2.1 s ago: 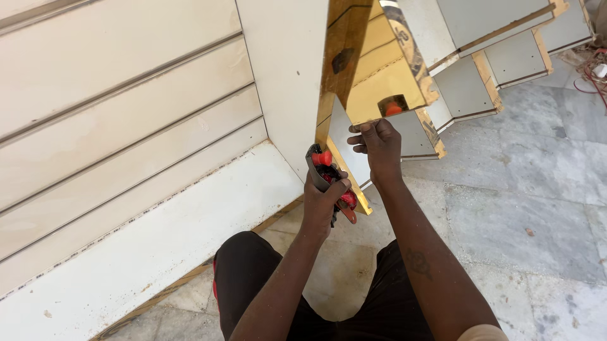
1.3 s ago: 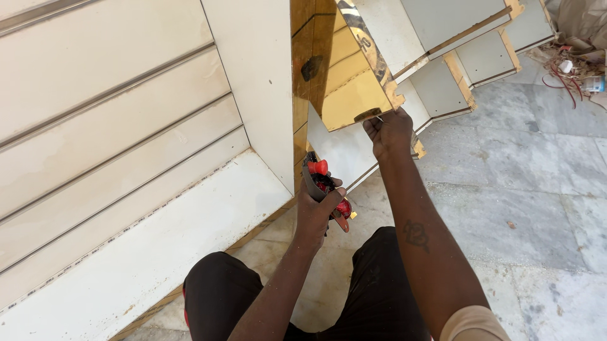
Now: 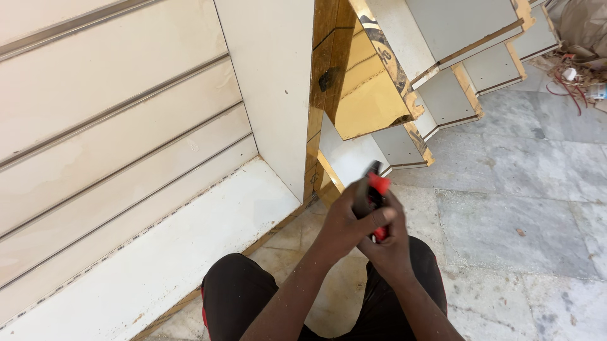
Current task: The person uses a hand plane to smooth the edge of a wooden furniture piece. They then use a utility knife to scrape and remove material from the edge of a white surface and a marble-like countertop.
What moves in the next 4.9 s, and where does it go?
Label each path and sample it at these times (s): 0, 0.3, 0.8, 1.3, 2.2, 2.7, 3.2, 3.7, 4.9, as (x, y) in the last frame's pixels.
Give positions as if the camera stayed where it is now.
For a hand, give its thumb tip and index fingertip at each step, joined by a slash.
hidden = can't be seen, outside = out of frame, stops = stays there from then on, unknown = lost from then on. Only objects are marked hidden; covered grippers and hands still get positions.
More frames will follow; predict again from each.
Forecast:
red and grey metal hand plane: (374, 201) (411, 208) (431, 184) (423, 153) (422, 138) (417, 140) (419, 140) (422, 142) (426, 145)
left hand: (391, 215)/(378, 187) (408, 146)/(386, 115) (409, 119)/(419, 93) (410, 123)/(412, 97) (413, 112)/(422, 91) (408, 105)/(420, 86) (411, 105)/(425, 85) (410, 105)/(427, 88) (417, 110)/(431, 93)
right hand: (355, 231)/(384, 187) (397, 229)/(424, 191) (449, 192)/(440, 165) (454, 152)/(438, 129) (455, 134)/(439, 118) (453, 133)/(435, 118) (455, 135)/(438, 124) (457, 139)/(442, 128) (461, 144)/(442, 138)

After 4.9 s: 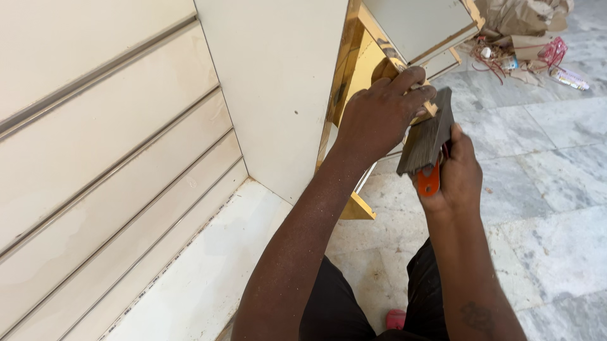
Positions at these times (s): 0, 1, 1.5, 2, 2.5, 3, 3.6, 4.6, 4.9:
red and grey metal hand plane: (427, 138) (437, 146) (436, 147) (434, 149) (429, 148) (425, 151) (406, 166) (404, 188) (398, 188)
left hand: (417, 109)/(427, 92) (430, 121)/(439, 103) (427, 117)/(441, 100) (423, 114)/(435, 99) (420, 117)/(432, 102) (420, 116)/(430, 99) (429, 122)/(422, 100) (419, 98)/(393, 84) (394, 98)/(394, 71)
right hand: (460, 132)/(440, 129) (471, 139)/(450, 130) (472, 141)/(455, 133) (471, 138)/(453, 129) (465, 139)/(449, 131) (458, 138)/(440, 129) (428, 153)/(411, 148) (416, 178)/(397, 175) (409, 180)/(391, 177)

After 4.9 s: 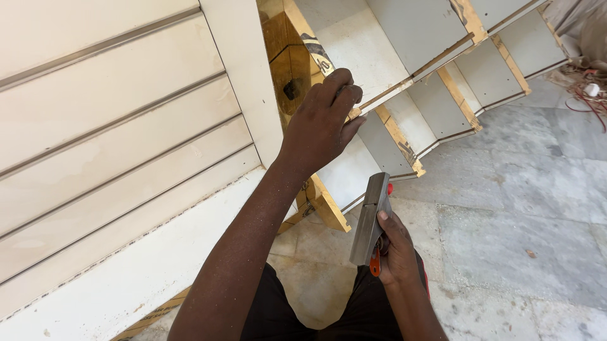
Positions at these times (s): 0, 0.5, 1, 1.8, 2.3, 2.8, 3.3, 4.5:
red and grey metal hand plane: (372, 220) (360, 214) (367, 214) (345, 208) outside outside outside (306, 34)
left hand: (364, 123)/(358, 94) (355, 105)/(345, 85) (323, 89)/(318, 61) (295, 84)/(298, 65) (321, 52)/outside (319, 33)/outside (320, 33)/outside (322, 80)/(294, 44)
right hand: (383, 213)/(370, 206) (372, 206)/(360, 201) (386, 200)/(361, 200) (334, 232)/(348, 191) (339, 5)/(297, 5) (294, 19)/outside outside unknown

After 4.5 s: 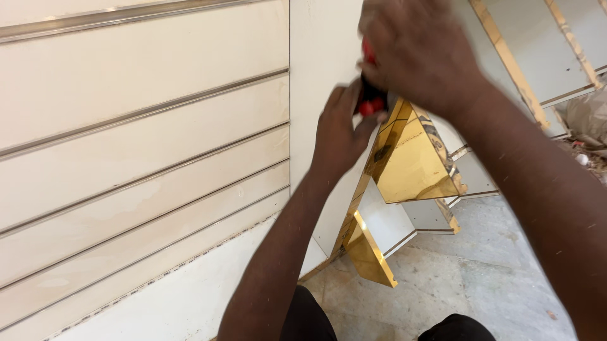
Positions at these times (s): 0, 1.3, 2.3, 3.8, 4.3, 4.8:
red and grey metal hand plane: (376, 71) (394, 30) (361, 256) outside outside hidden
left hand: (386, 114)/(361, 79) (416, 75)/(375, 27) (347, 270)/(347, 241) outside outside unknown

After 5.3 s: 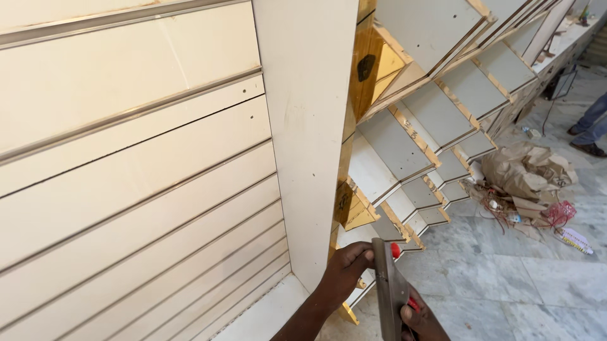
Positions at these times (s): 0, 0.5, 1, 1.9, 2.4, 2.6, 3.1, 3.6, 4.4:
red and grey metal hand plane: (393, 289) (345, 248) (326, 207) (344, 191) (336, 132) (330, 131) (328, 165) (334, 168) (337, 98)
left hand: (372, 250)/(384, 254) (303, 135)/(285, 113) (306, 158)/(299, 121) (335, 72)/(335, 42) (314, 128)/(320, 94) (325, 129)/(328, 100) (328, 166)/(329, 135) (333, 169)/(335, 141) (329, 103)/(326, 63)
right hand: (408, 298)/(389, 287) (351, 255)/(347, 250) (311, 216)/(333, 208) (330, 199)/(354, 194) (327, 147)/(342, 135) (324, 146)/(344, 133) (324, 173)/(342, 163) (327, 177)/(344, 169) (331, 121)/(345, 105)

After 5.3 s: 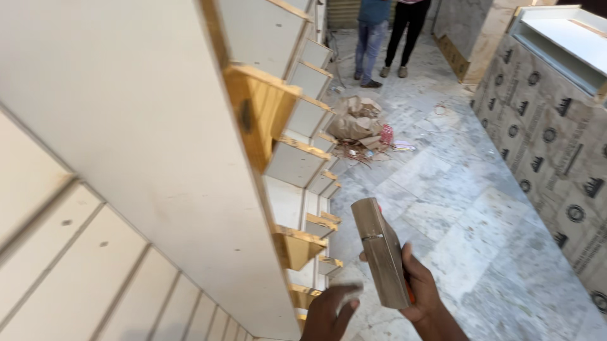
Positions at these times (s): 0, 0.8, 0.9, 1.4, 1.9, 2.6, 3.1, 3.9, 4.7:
red and grey metal hand plane: (382, 253) outside outside outside (586, 235) (595, 186) (604, 155) (546, 102) (557, 75)
left hand: (352, 298)/(353, 284) (564, 325)/(580, 330) (595, 331)/(602, 330) outside/(597, 265) (500, 180)/(498, 188) (585, 141)/(599, 155) outside/(602, 128) (538, 81)/(538, 88) (561, 80)/(556, 77)
right hand: (410, 244)/(376, 240) outside outside outside/(588, 293) outside/(567, 229) (599, 192)/(571, 193) outside/(586, 162) (554, 98)/(540, 103) (565, 80)/(561, 87)

